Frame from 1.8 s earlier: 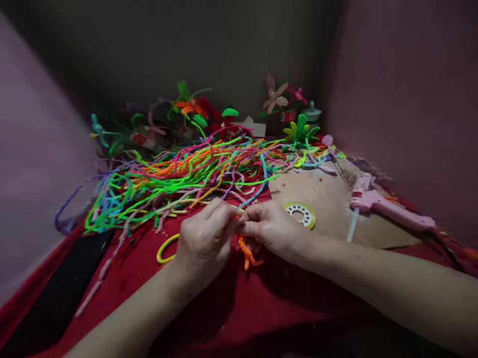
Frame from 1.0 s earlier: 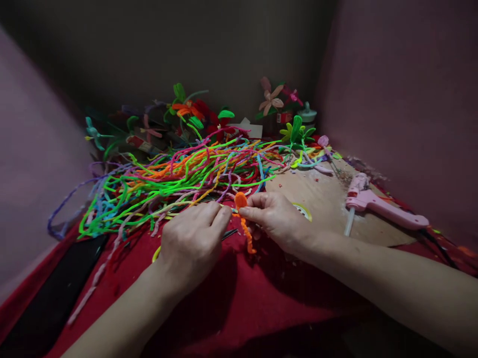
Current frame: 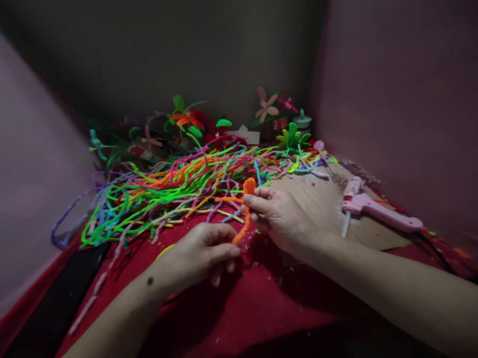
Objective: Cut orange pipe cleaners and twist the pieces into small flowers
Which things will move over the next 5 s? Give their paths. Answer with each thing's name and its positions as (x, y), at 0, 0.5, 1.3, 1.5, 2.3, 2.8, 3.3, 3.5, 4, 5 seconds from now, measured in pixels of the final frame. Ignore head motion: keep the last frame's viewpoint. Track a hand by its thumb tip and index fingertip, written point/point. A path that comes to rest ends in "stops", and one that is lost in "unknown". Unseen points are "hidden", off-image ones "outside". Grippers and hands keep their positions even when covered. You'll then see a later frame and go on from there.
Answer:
twisted orange pipe cleaner petal: (246, 211) (235, 229) (230, 224) (230, 225) (229, 221) (234, 230) (232, 228) (234, 242) (239, 248) (245, 218)
left hand: (246, 247)/(239, 257) (235, 221)/(233, 223) (229, 232)/(237, 227) (228, 236)/(232, 231) (231, 226)/(233, 224) (235, 228)/(235, 226) (232, 229)/(229, 224) (227, 229)/(229, 223) (233, 217)/(232, 226) (218, 211)/(221, 214)
right hand: (241, 196)/(249, 200) (235, 228)/(236, 228) (241, 227)/(236, 236) (241, 229)/(236, 241) (237, 229)/(236, 234) (241, 230)/(239, 240) (227, 230)/(234, 238) (227, 233)/(232, 237) (232, 239)/(233, 240) (237, 204)/(244, 215)

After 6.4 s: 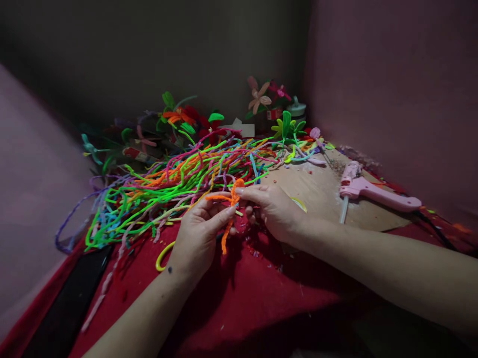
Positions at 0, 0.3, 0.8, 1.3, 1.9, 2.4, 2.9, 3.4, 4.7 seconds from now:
twisted orange pipe cleaner petal: (233, 204) (233, 206) (230, 211) (228, 208) (236, 210) (236, 211) (236, 212) (233, 219) (230, 248)
left hand: (239, 208)/(236, 197) (238, 209)/(237, 203) (234, 210)/(233, 213) (235, 211)/(233, 210) (236, 213)/(236, 215) (229, 217)/(231, 221) (229, 220)/(232, 221) (232, 220)/(232, 224) (235, 234)/(227, 248)
right hand: (235, 190)/(237, 199) (236, 200)/(238, 203) (235, 210)/(233, 211) (232, 211)/(231, 211) (237, 213)/(240, 215) (239, 215)/(239, 222) (238, 217)/(238, 222) (236, 218)/(237, 224) (226, 210)/(230, 216)

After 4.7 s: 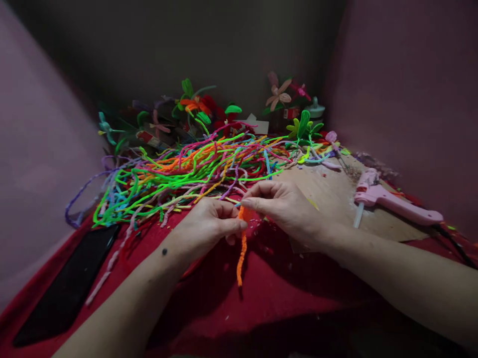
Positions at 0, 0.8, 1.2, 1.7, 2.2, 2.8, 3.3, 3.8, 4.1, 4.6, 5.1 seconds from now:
twisted orange pipe cleaner petal: (243, 239) (244, 221) (241, 222) (241, 208) (241, 207) (246, 192) (258, 183) (267, 192) (268, 185) (308, 163) (301, 172)
left hand: (247, 226)/(240, 238) (241, 208)/(238, 215) (240, 206)/(234, 215) (232, 197)/(232, 189) (248, 211)/(246, 222) (225, 177)/(242, 173) (266, 189)/(267, 204) (270, 197)/(278, 209) (268, 201)/(272, 210) (295, 172)/(292, 180) (263, 186)/(261, 194)
right hand: (243, 200)/(246, 207) (241, 200)/(247, 207) (238, 209)/(241, 214) (244, 195)/(248, 201) (248, 203)/(244, 208) (253, 183)/(257, 191) (262, 181)/(261, 186) (265, 171)/(258, 178) (284, 156)/(271, 157) (248, 248)/(253, 242) (258, 243)/(254, 244)

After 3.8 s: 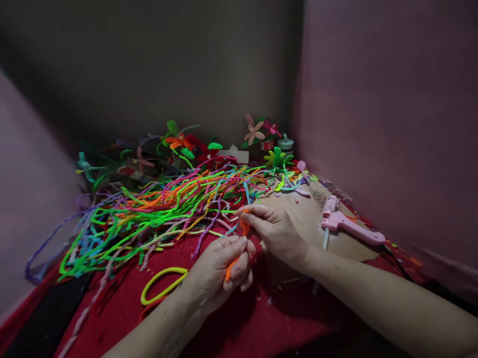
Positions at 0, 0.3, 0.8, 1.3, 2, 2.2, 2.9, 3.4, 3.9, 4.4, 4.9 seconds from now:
twisted orange pipe cleaner petal: (243, 234) (246, 225) (282, 196) (276, 205) stops
long orange pipe cleaner: hidden hidden hidden hidden hidden hidden (189, 181) (183, 156) (179, 210) (175, 225) (168, 230)
left hand: (247, 237)/(254, 248) (247, 239)/(251, 247) (272, 205)/(270, 212) (243, 222)/(242, 228) (177, 195)/(181, 193) (179, 197)/(178, 193) (183, 201)/(180, 194) (190, 194)/(187, 186) (169, 196)/(170, 200) (165, 203)/(162, 203) (152, 199)/(150, 202)
right hand: (241, 215)/(236, 220) (256, 200)/(247, 199) (226, 295)/(232, 286) (234, 290)/(232, 288) (203, 171)/(198, 174) (198, 183)/(198, 182) (218, 152)/(217, 153) (242, 181)/(242, 190) (233, 230)/(238, 240) (236, 237)/(244, 244) (232, 247)/(243, 255)

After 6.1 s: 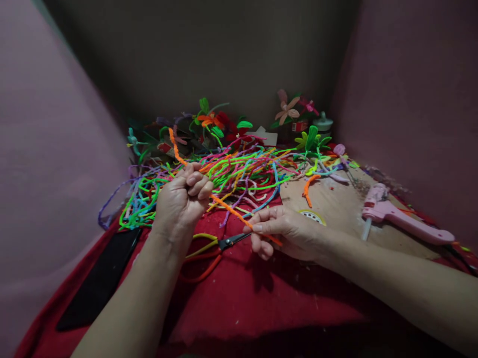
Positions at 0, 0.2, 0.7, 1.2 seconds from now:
long orange pipe cleaner: (217, 200) (218, 199) (202, 185) (225, 192)
left hand: (195, 169)/(196, 166) (200, 170)/(202, 168) (210, 254)/(215, 252) (207, 255)/(222, 243)
right hand: (251, 229)/(251, 232) (253, 227)/(254, 232) (259, 221)/(260, 223) (273, 218)/(272, 217)

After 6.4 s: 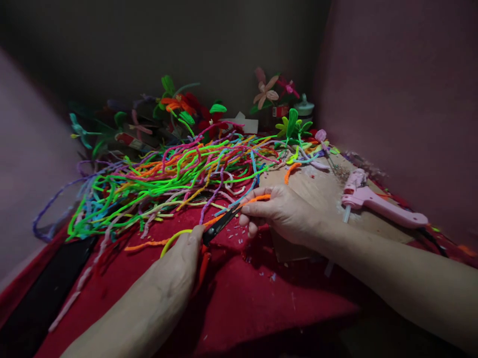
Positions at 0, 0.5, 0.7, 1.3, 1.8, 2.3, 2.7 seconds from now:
long orange pipe cleaner: (205, 226) (205, 227) (205, 225) (150, 219) (161, 189) (170, 191) (174, 194)
right hand: (241, 210)/(241, 213) (241, 209)/(244, 212) (246, 201)/(247, 201) (245, 193)/(242, 193) (244, 184)/(234, 212) (242, 208)/(234, 221) (239, 216)/(231, 225)

